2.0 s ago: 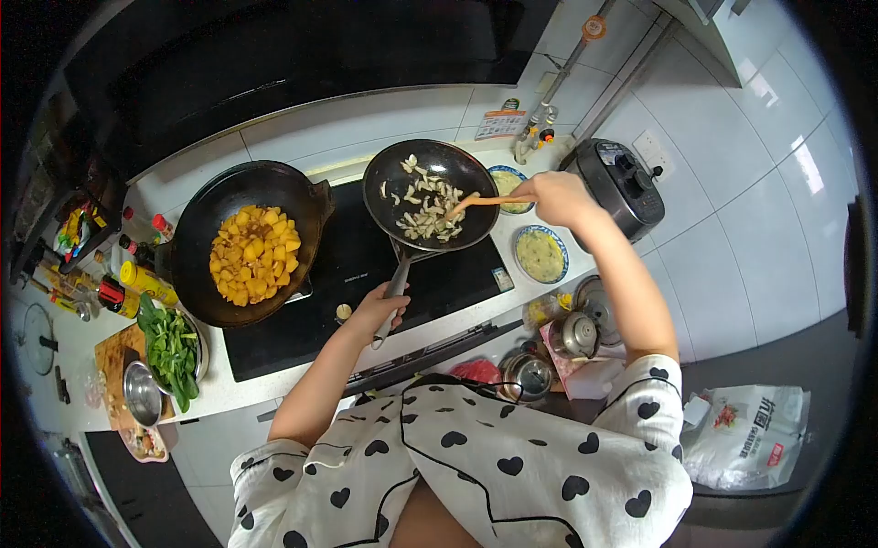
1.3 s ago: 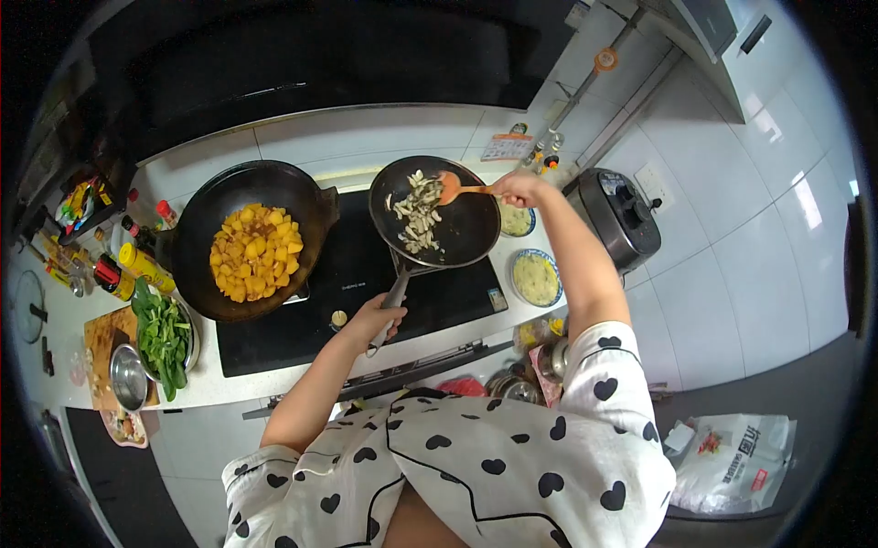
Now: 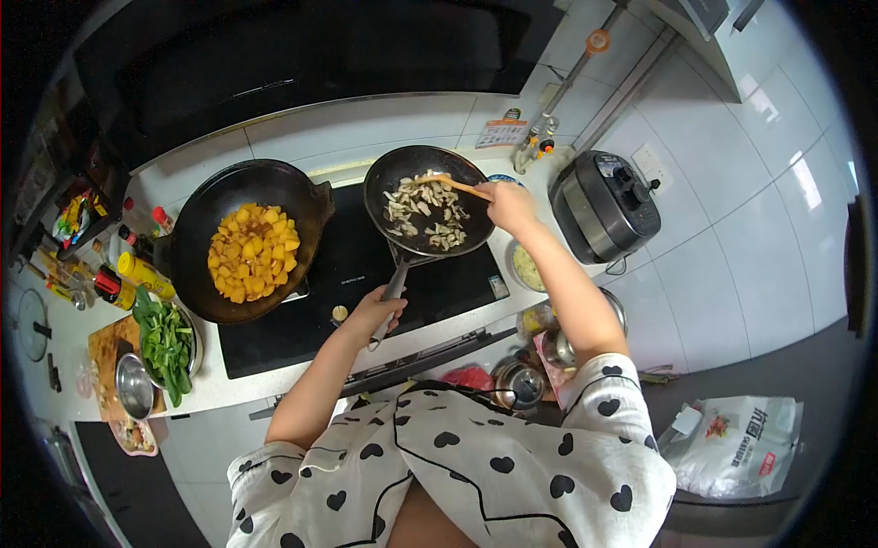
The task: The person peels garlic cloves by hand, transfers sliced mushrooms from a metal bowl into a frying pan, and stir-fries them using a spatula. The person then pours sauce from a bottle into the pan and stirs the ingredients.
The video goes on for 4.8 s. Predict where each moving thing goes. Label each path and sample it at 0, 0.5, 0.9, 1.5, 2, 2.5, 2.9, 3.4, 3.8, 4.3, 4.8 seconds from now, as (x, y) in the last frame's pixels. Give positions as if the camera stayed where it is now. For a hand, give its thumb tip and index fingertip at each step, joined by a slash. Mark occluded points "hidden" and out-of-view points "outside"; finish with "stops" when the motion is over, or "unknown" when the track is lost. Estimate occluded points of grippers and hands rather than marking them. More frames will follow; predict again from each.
orange wooden spatula: (458, 185) (467, 212) (468, 205) (492, 191) (435, 164) (442, 193) (455, 186) (487, 226) (475, 224) (472, 178) (468, 178)
right hand: (494, 203)/(478, 190) (504, 219)/(487, 210) (508, 212)/(493, 204) (504, 179)/(517, 181) (473, 171)/(466, 159) (486, 188)/(469, 184) (495, 201)/(478, 188) (538, 213)/(520, 212) (513, 212)/(500, 211) (496, 168)/(502, 171) (498, 171)/(501, 168)

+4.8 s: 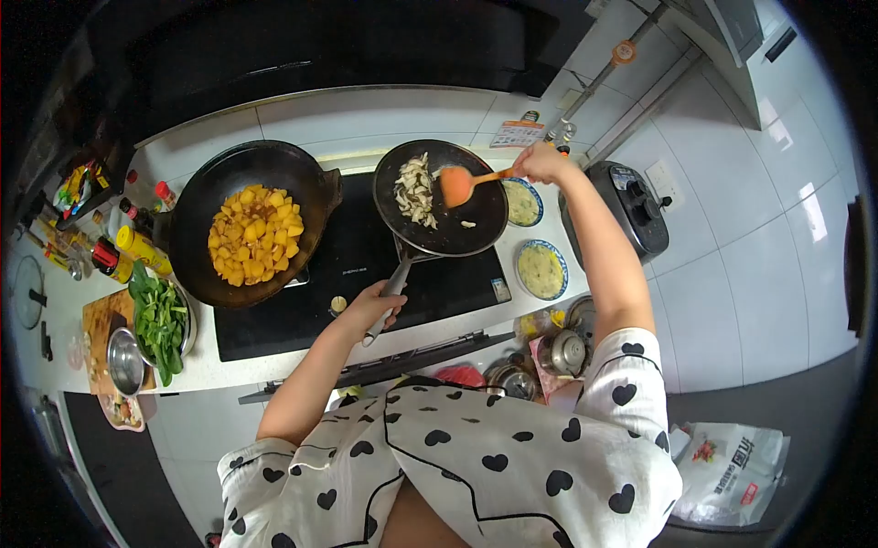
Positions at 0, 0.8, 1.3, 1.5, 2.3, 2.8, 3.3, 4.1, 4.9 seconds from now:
orange wooden spatula: (481, 178) (470, 190) (455, 197) (484, 217) (475, 209) (493, 218) (514, 185) (453, 165) (468, 181)
right hand: (514, 174)/(517, 172) (519, 190)/(499, 186) (497, 218)/(481, 205) (530, 225)/(510, 214) (521, 223)/(501, 211) (546, 221)/(526, 213) (536, 188)/(545, 198) (491, 155)/(478, 148) (508, 206)/(492, 191)

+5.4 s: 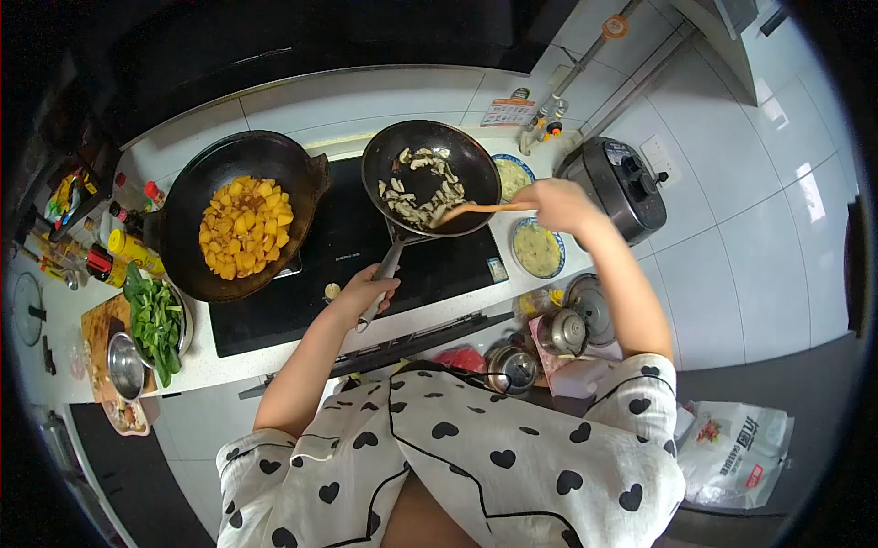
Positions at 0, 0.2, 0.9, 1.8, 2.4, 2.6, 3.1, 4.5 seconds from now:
orange wooden spatula: (486, 208) (472, 185) (463, 165) (432, 142) (474, 179) (464, 171) (463, 199) (491, 210)
right hand: (544, 209)/(518, 201) (524, 195)/(506, 186) (497, 160)/(494, 167) (470, 144)/(462, 137) (516, 167)/(498, 167) (510, 183)/(492, 171) (508, 201)/(486, 193) (546, 204)/(524, 198)

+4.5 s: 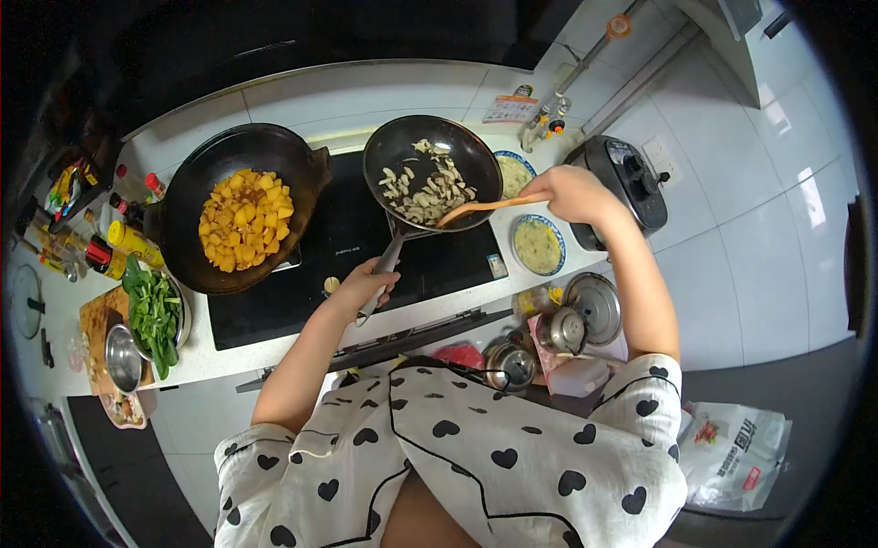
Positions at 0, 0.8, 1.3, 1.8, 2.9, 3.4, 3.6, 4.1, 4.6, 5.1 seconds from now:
orange wooden spatula: (492, 205) (508, 168) (470, 132) (428, 147) (467, 169) (488, 203) (425, 179) (444, 175) (464, 149) (433, 157)
right hand: (548, 200)/(525, 194) (526, 152)/(534, 162) (493, 129)/(497, 128) (465, 133)/(451, 133) (507, 190)/(491, 175) (540, 198)/(521, 193) (467, 187)/(454, 181) (488, 201)/(469, 185) (497, 176)/(486, 160) (467, 180)/(453, 163)

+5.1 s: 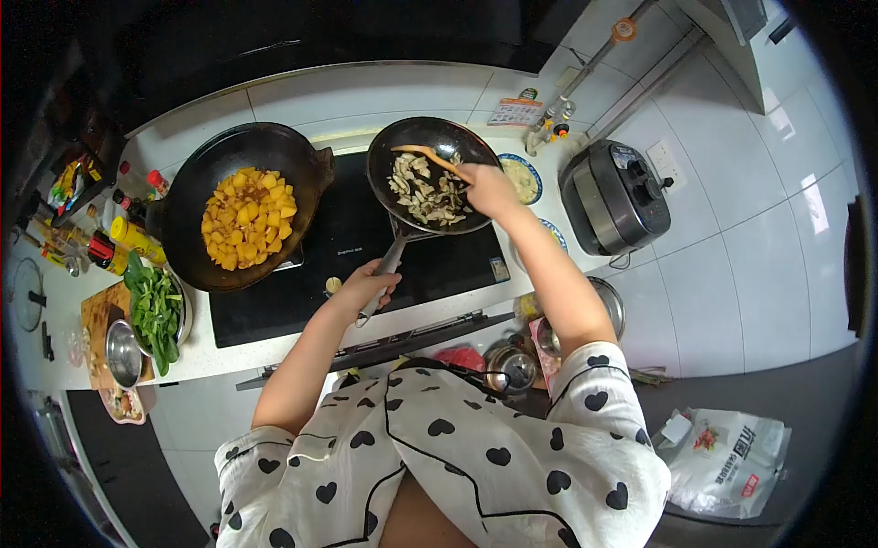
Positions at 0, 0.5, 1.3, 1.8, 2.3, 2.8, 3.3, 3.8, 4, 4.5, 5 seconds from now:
orange wooden spatula: (436, 159) (476, 199) (470, 186) (498, 165) (484, 136) (429, 132) (457, 174) (483, 203) (463, 174) (497, 208) (464, 206)
right hand: (470, 182)/(456, 166) (509, 209)/(505, 200) (505, 203)/(502, 193) (528, 168)/(530, 172) (501, 129)/(509, 130) (473, 133)/(458, 126) (502, 184)/(485, 175) (533, 208)/(510, 198) (504, 197)/(485, 181) (552, 206)/(532, 203) (511, 203)/(492, 201)

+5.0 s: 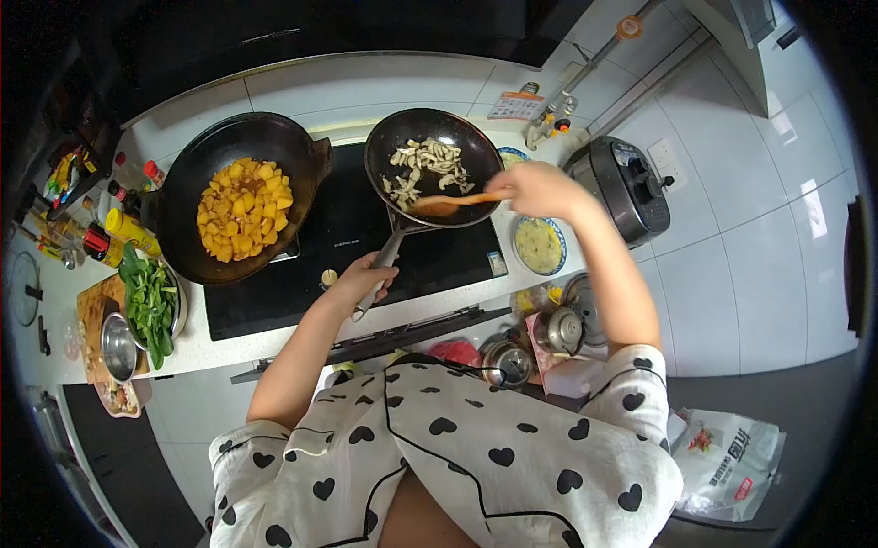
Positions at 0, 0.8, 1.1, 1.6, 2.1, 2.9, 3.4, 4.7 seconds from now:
orange wooden spatula: (464, 200) (493, 164) (483, 135) (439, 118) (461, 176) (466, 161) (506, 200) (452, 126)
right hand: (511, 198)/(492, 196) (520, 151)/(524, 156) (515, 130)/(515, 129) (479, 119)/(465, 112) (513, 183)/(490, 174) (511, 183)/(493, 167) (562, 195)/(539, 193) (487, 129)/(483, 121)

